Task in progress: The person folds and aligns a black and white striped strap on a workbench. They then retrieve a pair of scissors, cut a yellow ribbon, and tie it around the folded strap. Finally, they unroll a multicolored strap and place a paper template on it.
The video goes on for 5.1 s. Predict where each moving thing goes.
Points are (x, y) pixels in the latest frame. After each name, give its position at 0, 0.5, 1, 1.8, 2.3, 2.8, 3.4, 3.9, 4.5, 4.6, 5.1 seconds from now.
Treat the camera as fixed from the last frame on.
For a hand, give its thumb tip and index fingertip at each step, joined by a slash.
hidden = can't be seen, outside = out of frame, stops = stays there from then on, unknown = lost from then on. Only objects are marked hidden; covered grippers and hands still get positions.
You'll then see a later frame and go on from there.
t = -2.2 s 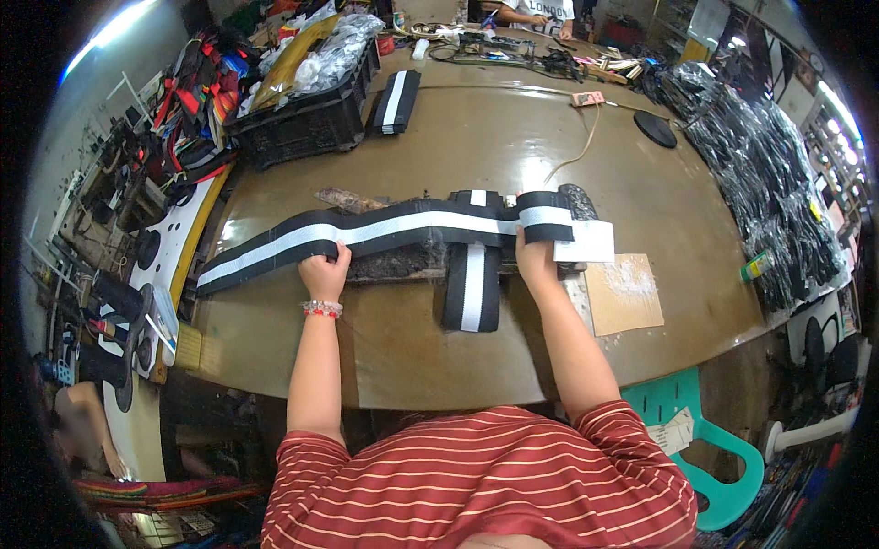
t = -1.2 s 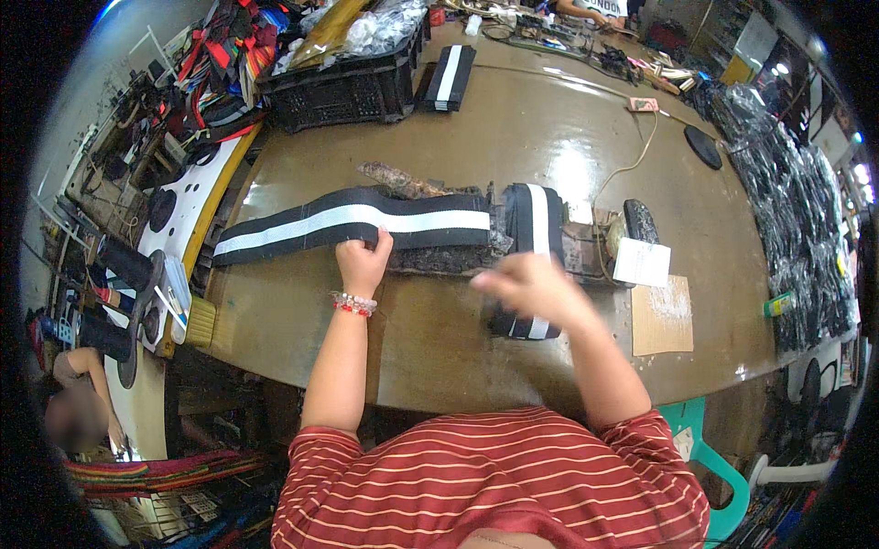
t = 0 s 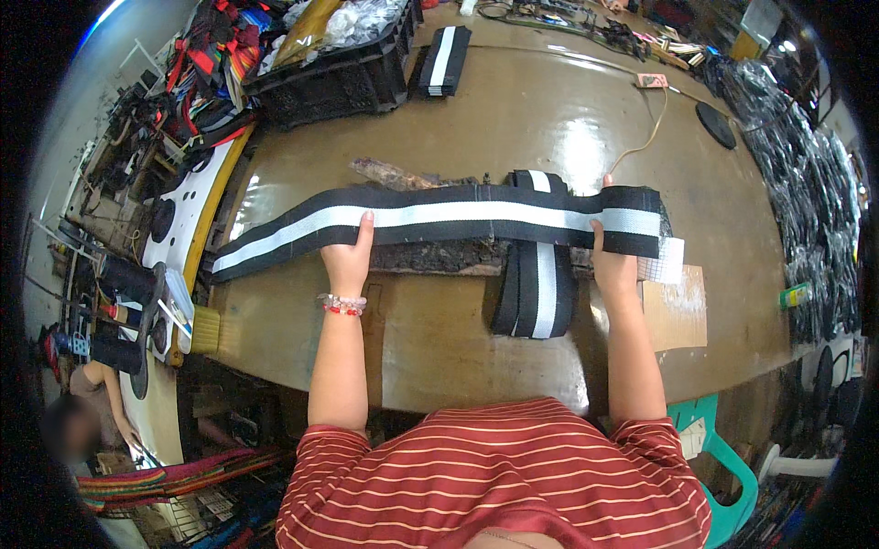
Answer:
long black and white striped strap: (419, 214) (427, 212) (428, 212) (416, 211) (354, 212) (342, 218) (429, 199) (425, 214) (432, 218) stops
short black and white strap piece: hidden hidden hidden hidden (630, 238) (544, 258) stops
left hand: (368, 216)/(358, 212) (369, 213)/(358, 212) (369, 213)/(360, 213) (370, 214)/(360, 213) (370, 212)/(362, 213) (350, 214)/(351, 216) (334, 208)/(334, 213) (337, 219)/(333, 220) stops
right hand: (602, 226)/(609, 184) (592, 229)/(603, 189) (592, 228)/(600, 187) (591, 226)/(601, 191) (607, 248)/(620, 221) (382, 246)/(376, 268) (621, 189)/(639, 155) (590, 224)/(601, 184) (587, 229)/(599, 189) stops

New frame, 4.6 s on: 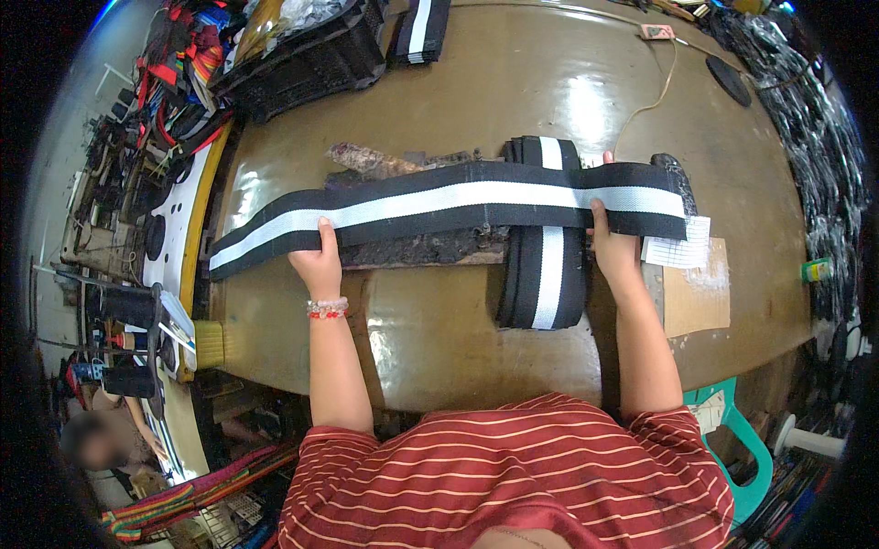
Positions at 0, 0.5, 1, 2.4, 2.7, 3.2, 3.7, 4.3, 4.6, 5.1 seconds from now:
long black and white striped strap: (426, 200) (425, 201) (340, 213) (409, 192) (414, 198) (420, 199) (421, 197) (342, 212) (341, 208) (324, 208)
short black and white strap piece: hidden hidden (608, 186) (549, 239) (549, 239) (549, 239) (549, 239) (549, 239) (549, 239) hidden
short black and white strap piece: hidden hidden hidden hidden hidden hidden hidden (607, 191) (579, 240) (545, 243)
right hand: (599, 201)/(611, 156) (597, 202)/(607, 162) (614, 200)/(618, 195) (612, 177)/(652, 125) (598, 198)/(628, 144) (590, 204)/(618, 151) (590, 206)/(617, 153) (605, 200)/(621, 175) (572, 237)/(597, 235) (345, 212)/(345, 188)

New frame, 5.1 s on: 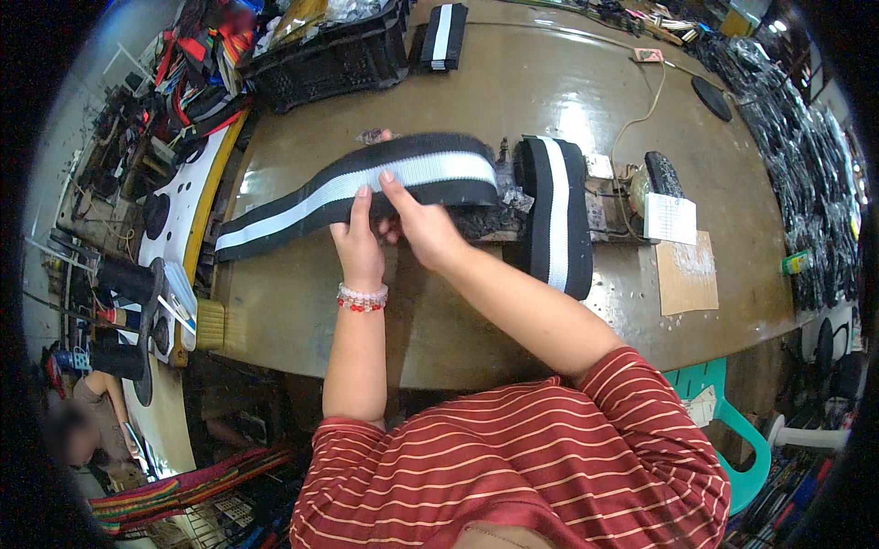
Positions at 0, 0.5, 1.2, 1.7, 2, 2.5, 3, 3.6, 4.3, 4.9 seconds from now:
long black and white striped strap: (360, 181) (453, 169) (443, 183) (479, 181) (476, 182) (468, 181) (363, 194) (357, 176) (480, 170) (492, 181)
short black and white strap piece: hidden hidden hidden hidden hidden hidden (642, 213) (565, 225) stops
left hand: (358, 192)/(360, 185) (335, 183)/(331, 181) (346, 194)/(339, 199) (341, 196)/(336, 205) (337, 198)/(332, 205) (337, 199)/(332, 207) (341, 192)/(334, 200) (334, 193)/(342, 185) (359, 184)/(349, 182) (357, 203)/(339, 200)
right hand: (387, 180)/(383, 163) (631, 156)/(657, 120) (597, 191)/(613, 154) (591, 193)/(601, 181) (590, 197)/(605, 161) (590, 194)/(604, 170) (631, 198)/(630, 183) (378, 161)/(376, 185) (600, 162)/(632, 120) (573, 188)/(591, 156)

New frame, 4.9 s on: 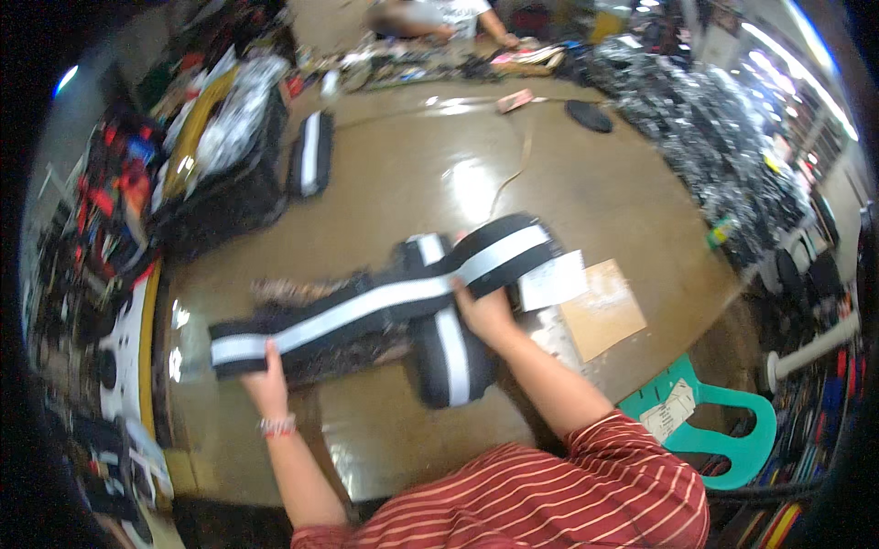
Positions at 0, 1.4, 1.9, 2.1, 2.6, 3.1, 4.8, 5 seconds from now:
long black and white striped strap: (378, 298) (283, 334) (279, 342) (308, 434) (440, 317) hidden hidden hidden
stack of black and white strap pieces: (445, 327) (445, 327) (445, 327) (445, 327) (445, 327) (442, 322) (395, 417) (393, 421)
short black and white strap piece: hidden (466, 265) (441, 325) (438, 324) hidden hidden hidden hidden
left hand: (270, 345)/(255, 344) (251, 342)/(241, 342) (256, 353)/(212, 322) (338, 402)/(276, 381) (416, 388)/(408, 368) (438, 359)/(439, 347) (474, 457)/(459, 430) (468, 458)/(452, 443)
right hand: (454, 280)/(462, 243) (450, 280)/(459, 246) (454, 317)/(485, 310) (418, 355)/(431, 382) (447, 298)/(459, 267) (466, 360)/(479, 315) (518, 411)/(467, 365) (481, 458)/(461, 407)

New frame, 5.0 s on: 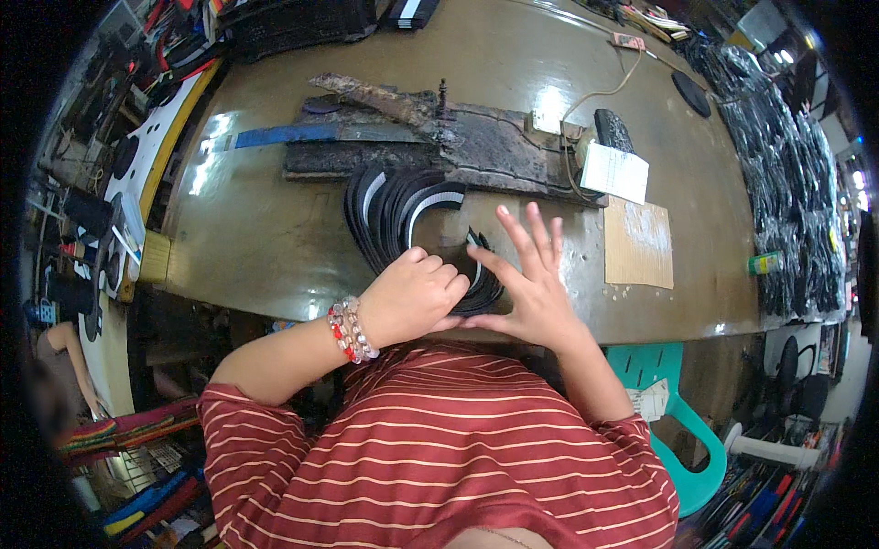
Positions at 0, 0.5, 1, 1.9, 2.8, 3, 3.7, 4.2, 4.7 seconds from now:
stack of black and white strap pieces: (398, 244) (452, 261) (462, 270) (444, 224) (456, 125) (429, 42) (422, 4) outside outside
left hand: (456, 321)/(448, 294) (388, 278)/(367, 258) (385, 275)/(369, 220) (378, 246)/(332, 198) (339, 173)/(338, 146) (343, 92)/(339, 87) (374, 49)/(367, 56) (413, 31)/(400, 41) (324, 103)/(314, 94)
right hand: (470, 324)/(477, 254) (537, 276)/(568, 264) (534, 285)/(576, 250) (525, 259)/(545, 243) (585, 74)/(591, 38) outside outside outside (535, 208)/(528, 199)

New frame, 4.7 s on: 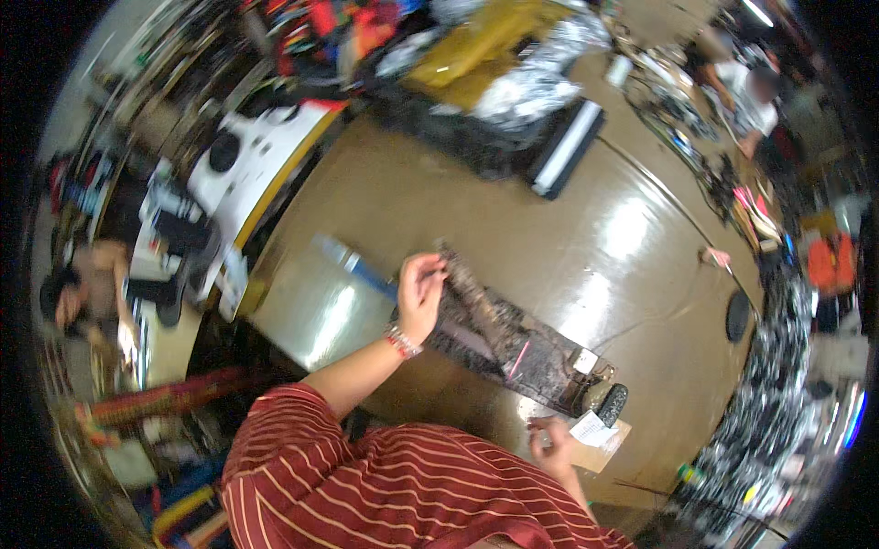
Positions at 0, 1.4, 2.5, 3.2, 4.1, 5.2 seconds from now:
orange-handled scissors: hidden (229, 487) (422, 451) (420, 466) outside outside
green plastic chair: (566, 481) (566, 481) (566, 481) (597, 491) (606, 518) (606, 518)
left hand: (442, 278)/(436, 258) (238, 489)/(222, 479) (418, 458)/(420, 449) (417, 473)/(418, 464) outside outside
right hand: (535, 428)/(534, 424) (506, 359)/(512, 352) outside (582, 524)/(583, 521) outside/(520, 548) outside

